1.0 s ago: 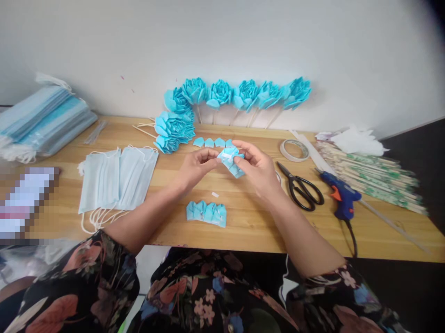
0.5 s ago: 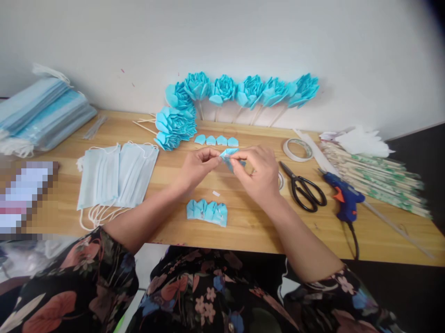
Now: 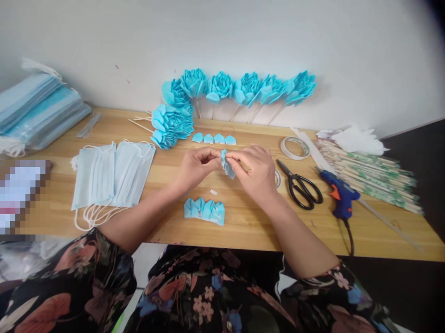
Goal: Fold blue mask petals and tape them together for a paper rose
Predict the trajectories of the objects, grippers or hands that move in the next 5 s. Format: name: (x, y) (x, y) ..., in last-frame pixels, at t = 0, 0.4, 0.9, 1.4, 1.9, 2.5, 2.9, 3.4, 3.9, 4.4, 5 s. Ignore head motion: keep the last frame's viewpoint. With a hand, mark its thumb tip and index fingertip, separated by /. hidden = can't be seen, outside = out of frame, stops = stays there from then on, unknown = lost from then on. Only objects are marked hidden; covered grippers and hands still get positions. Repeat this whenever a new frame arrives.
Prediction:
folded blue mask petal strip: (227, 165) (227, 166) (227, 167) (227, 167) (229, 167) (232, 161) (232, 161) (224, 155) (223, 166) (221, 156) (222, 151)
left hand: (222, 160)/(222, 162) (223, 162)/(223, 164) (225, 161)/(224, 164) (225, 162)/(225, 164) (228, 162)/(225, 163) (225, 159)/(223, 162) (222, 157)/(220, 162) (215, 146)/(213, 152) (225, 150)/(219, 162) (220, 158)/(218, 147) (218, 154)/(215, 141)
right hand: (228, 157)/(224, 160) (228, 157)/(225, 162) (230, 159)/(225, 162) (229, 159)/(225, 163) (233, 157)/(229, 162) (238, 152)/(234, 155) (239, 151)/(234, 154) (231, 157)/(225, 160) (228, 159)/(224, 162) (225, 162)/(222, 164) (237, 156)/(231, 143)

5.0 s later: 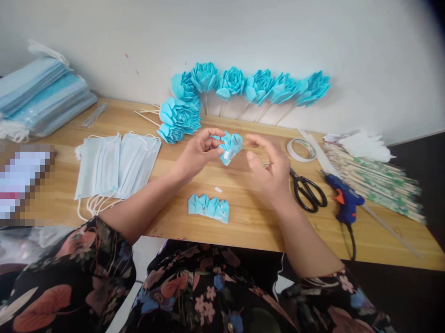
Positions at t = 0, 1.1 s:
folded blue mask petal strip: (230, 148) (243, 164)
left hand: (227, 151)/(224, 137) (236, 160)/(231, 164)

